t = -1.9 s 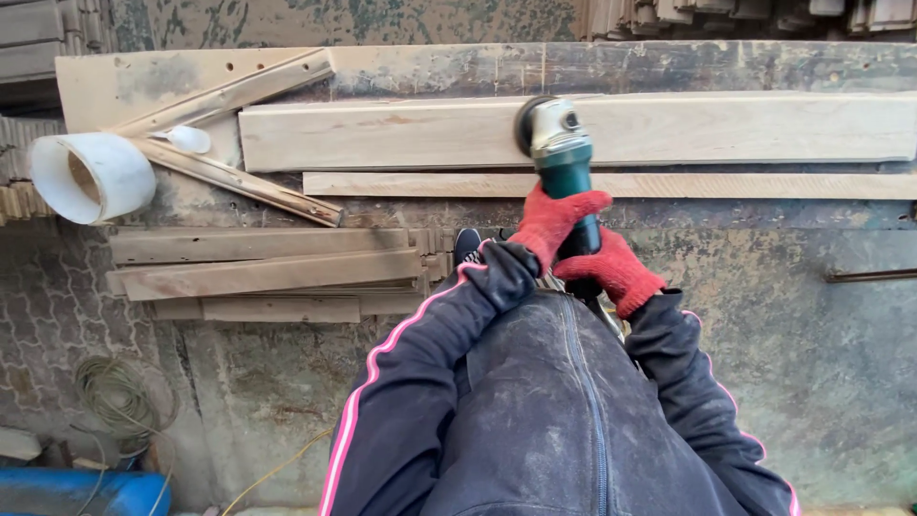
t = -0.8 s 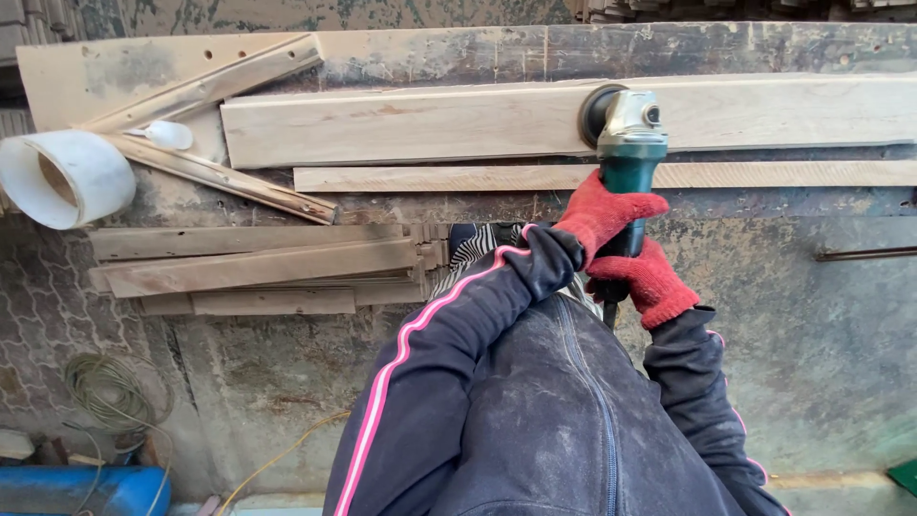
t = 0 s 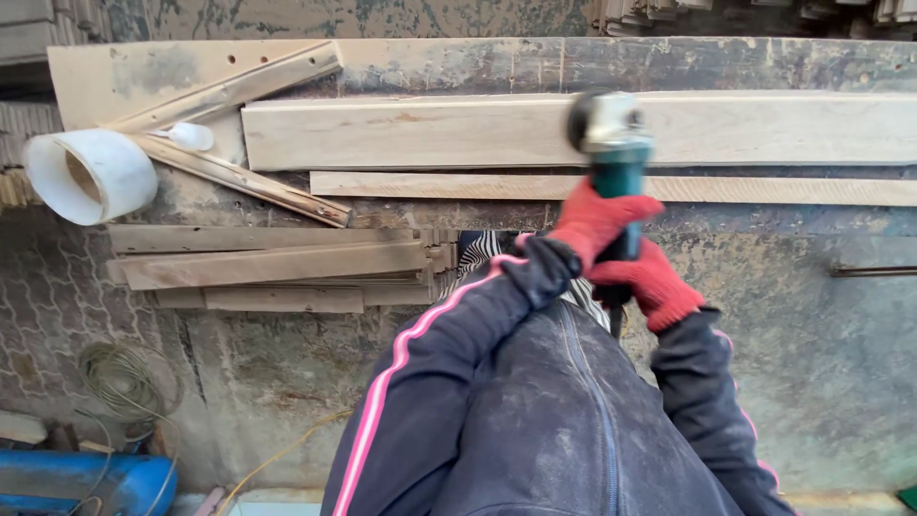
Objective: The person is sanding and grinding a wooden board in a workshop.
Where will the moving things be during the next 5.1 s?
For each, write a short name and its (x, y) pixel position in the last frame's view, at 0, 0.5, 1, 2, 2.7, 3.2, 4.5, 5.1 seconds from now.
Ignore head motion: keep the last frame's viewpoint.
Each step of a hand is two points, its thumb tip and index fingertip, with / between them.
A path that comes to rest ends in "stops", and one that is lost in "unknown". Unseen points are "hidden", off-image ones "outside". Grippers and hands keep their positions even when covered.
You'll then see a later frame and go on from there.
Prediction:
green angle grinder: (616, 175) (536, 165) (421, 172) (522, 179) (566, 172) (578, 173) (380, 192) (486, 184)
left hand: (663, 209)/(631, 184) (576, 184)/(549, 168) (462, 168)/(448, 171) (562, 193)/(535, 181) (608, 194)/(580, 177) (619, 199)/(589, 179) (401, 175)/(403, 171) (511, 178)/(508, 167)
right hand: (591, 279)/(605, 260) (535, 270)/(550, 251) (448, 266)/(457, 235) (528, 277)/(545, 256) (561, 274)/(577, 255) (572, 277)/(585, 258) (402, 284)/(418, 260) (485, 288)/(500, 273)

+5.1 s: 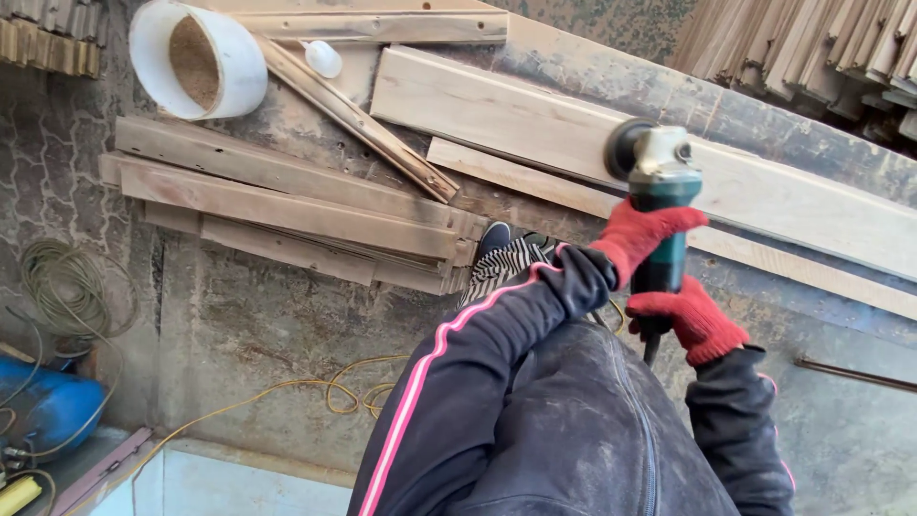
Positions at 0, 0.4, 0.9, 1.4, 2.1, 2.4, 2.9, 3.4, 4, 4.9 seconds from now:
green angle grinder: (662, 209) (627, 198) (599, 187) (645, 199) (584, 166) (685, 214) (520, 144) (528, 142) (535, 153) (421, 107)
left hand: (694, 216)/(670, 201) (658, 202)/(637, 194) (627, 187)/(610, 186) (673, 205)/(654, 198) (604, 159)/(586, 157) (706, 216)/(685, 202) (548, 139)/(534, 140) (552, 140)/(541, 143) (562, 152)/(548, 150) (452, 87)/(441, 97)
right hand: (626, 307)/(635, 296) (600, 256)/(610, 244) (566, 251)/(580, 241) (615, 259)/(625, 253) (571, 230)/(583, 219) (651, 268)/(658, 265) (504, 208)/(515, 196) (507, 215)/(520, 201) (510, 221)/(518, 207) (420, 170)/(439, 157)

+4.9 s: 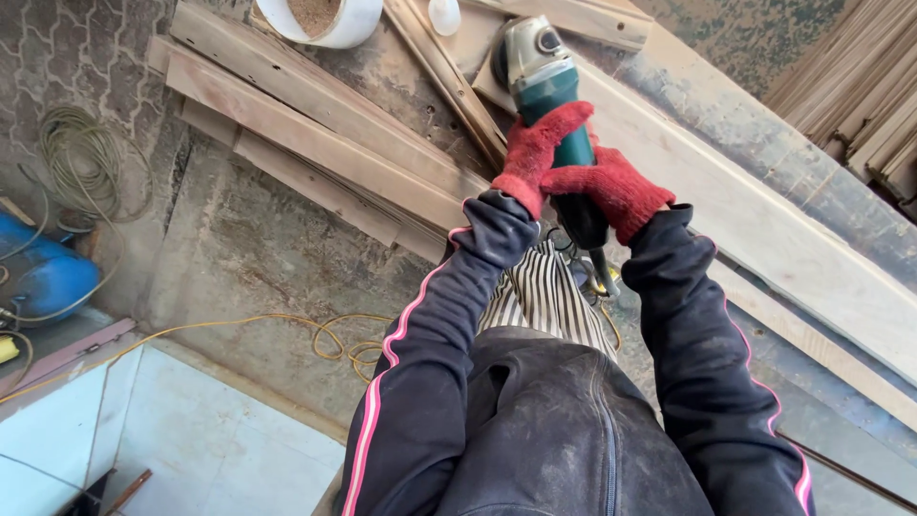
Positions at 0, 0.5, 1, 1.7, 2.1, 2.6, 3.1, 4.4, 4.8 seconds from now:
green angle grinder: (553, 115) (757, 281) (628, 166) (741, 251) (731, 231) outside outside outside outside
long wide pale wooden board: (759, 232) (759, 232) (759, 232) (759, 232) (759, 232) (759, 232) (799, 234) outside (732, 186)
left hand: (594, 102)/(568, 106) (779, 290)/(753, 267) (643, 161)/(618, 158) (762, 263)/(738, 245) (751, 234)/(721, 228) outside/(903, 389) (773, 280)/(848, 198) outside (790, 247)/(799, 224)
right hand: (541, 180)/(557, 169) (710, 330)/(714, 324) (617, 238)/(622, 228) (700, 305)/(706, 297) (712, 286)/(711, 279) (851, 418)/(839, 388) outside outside outside

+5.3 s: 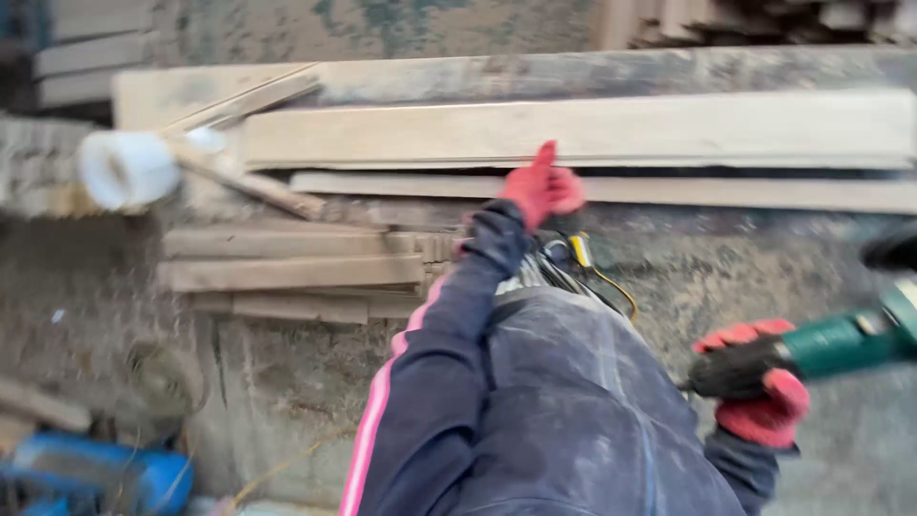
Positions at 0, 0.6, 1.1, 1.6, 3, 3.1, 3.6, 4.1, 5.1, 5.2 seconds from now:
green angle grinder: (838, 341) (862, 363) (805, 291) (510, 170) (285, 173) (291, 172) (448, 162) (466, 164) (405, 162) (443, 168)
left hand: (549, 148)/(559, 169) (529, 164)/(525, 98) (576, 182)/(570, 119) (544, 193)/(535, 174) (308, 168)/(324, 174) (311, 168)/(329, 173) (473, 178)/(478, 172) (491, 184)/(496, 174) (423, 178)/(435, 173) (458, 189)/(469, 177)
right hand: (773, 384)/(767, 327) (771, 403)/(770, 354) (733, 343)/(729, 299) (490, 249)/(507, 213) (269, 225)/(294, 204) (277, 225)/(302, 203) (421, 229)/(441, 207) (432, 229)/(452, 210) (384, 235)/(401, 213) (411, 236)/(430, 217)

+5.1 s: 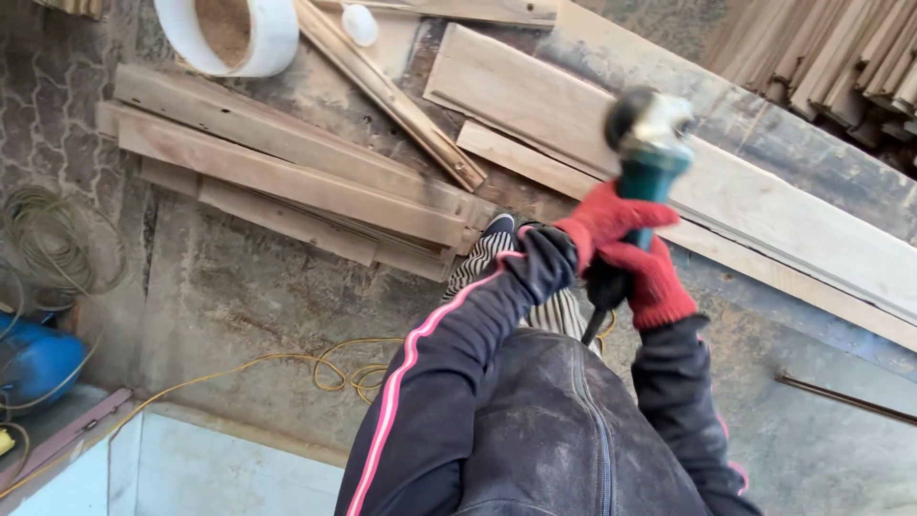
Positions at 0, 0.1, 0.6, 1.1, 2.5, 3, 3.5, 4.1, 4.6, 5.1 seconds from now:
green angle grinder: (646, 178) (691, 209) (555, 135) (514, 124) (608, 153) (781, 248) (584, 134) (780, 244) (770, 240) (582, 136)
left hand: (666, 211)/(649, 194) (704, 246)/(688, 219) (584, 147)/(567, 144) (545, 135)/(533, 135) (634, 166)/(610, 159) (801, 287)/(769, 258) (608, 147)/(586, 143) (799, 273)/(767, 251) (796, 273)/(762, 245) (612, 151)/(588, 148)
right hand: (593, 257)/(606, 230) (625, 272)/(639, 250) (529, 213)/(538, 183) (493, 206)/(507, 182) (589, 234)/(598, 209) (717, 300)/(725, 285) (573, 224)/(580, 201) (729, 304)/(736, 291) (719, 297)/(727, 283) (555, 216)/(567, 196)

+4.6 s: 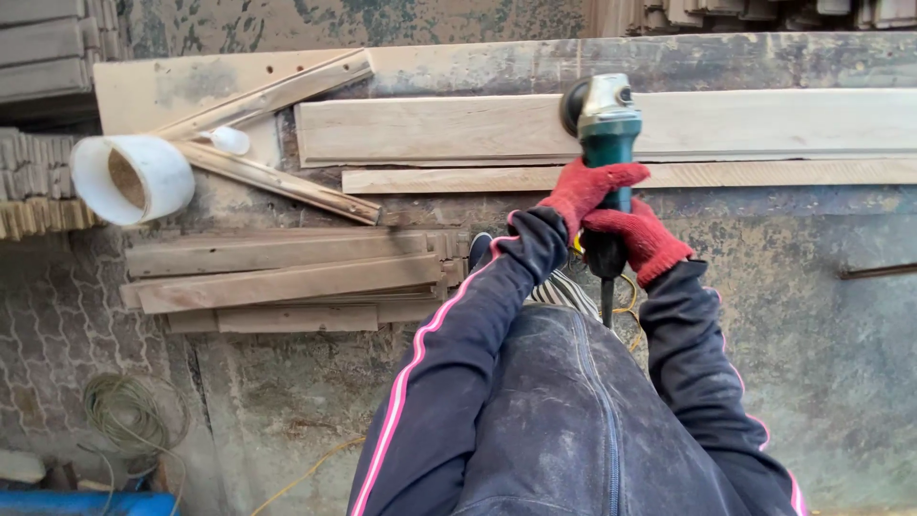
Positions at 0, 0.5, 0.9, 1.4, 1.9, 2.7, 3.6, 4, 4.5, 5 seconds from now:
green angle grinder: (608, 158) (397, 149) (316, 159) (573, 160) (544, 175) (327, 182) (371, 180) (322, 171) (305, 163) (296, 156)
left hand: (644, 175)/(620, 164) (428, 149)/(425, 154) (341, 150)/(346, 161) (607, 178)/(591, 167) (579, 188)/(561, 180) (362, 171)/(362, 177) (398, 170)/(396, 174) (346, 159)/(350, 166) (325, 149)/(337, 160) (321, 139)/(331, 149)
right hand: (582, 228)/(592, 212) (396, 222)/(407, 201) (336, 225)/(348, 203) (550, 241)/(559, 222) (530, 258)/(538, 234) (338, 249)/(347, 228) (383, 250)/(385, 228) (335, 234)/(344, 216) (329, 227)/(335, 209) (321, 216)/(328, 201)

